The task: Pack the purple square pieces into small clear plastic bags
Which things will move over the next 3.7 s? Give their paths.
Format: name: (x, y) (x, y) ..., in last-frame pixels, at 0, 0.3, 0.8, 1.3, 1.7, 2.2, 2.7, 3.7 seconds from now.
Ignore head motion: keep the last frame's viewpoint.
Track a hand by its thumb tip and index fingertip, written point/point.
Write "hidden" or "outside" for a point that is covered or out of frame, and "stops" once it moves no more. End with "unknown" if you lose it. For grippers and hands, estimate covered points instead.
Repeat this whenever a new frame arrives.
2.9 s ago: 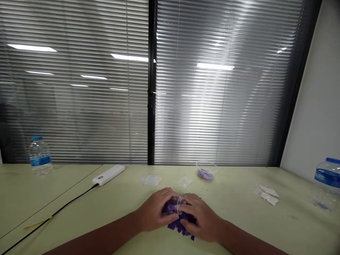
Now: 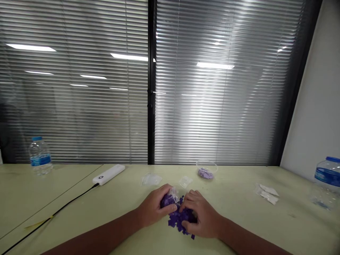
small clear plastic bag with purple pieces: (169, 200) (170, 201) (171, 206) (171, 206) (172, 212) (172, 216) (172, 208) (171, 202)
left hand: (178, 206)/(173, 199) (177, 208)/(171, 204) (178, 217)/(168, 207) (179, 215)/(172, 207) (182, 229)/(176, 213) (181, 237)/(177, 217) (181, 221)/(180, 206) (178, 211)/(181, 194)
right hand: (185, 225)/(182, 215) (183, 224)/(182, 216) (185, 216)/(184, 217) (187, 203)/(183, 205) (183, 213)/(178, 213) (182, 218)/(179, 218) (186, 207)/(180, 207) (191, 206)/(191, 210)

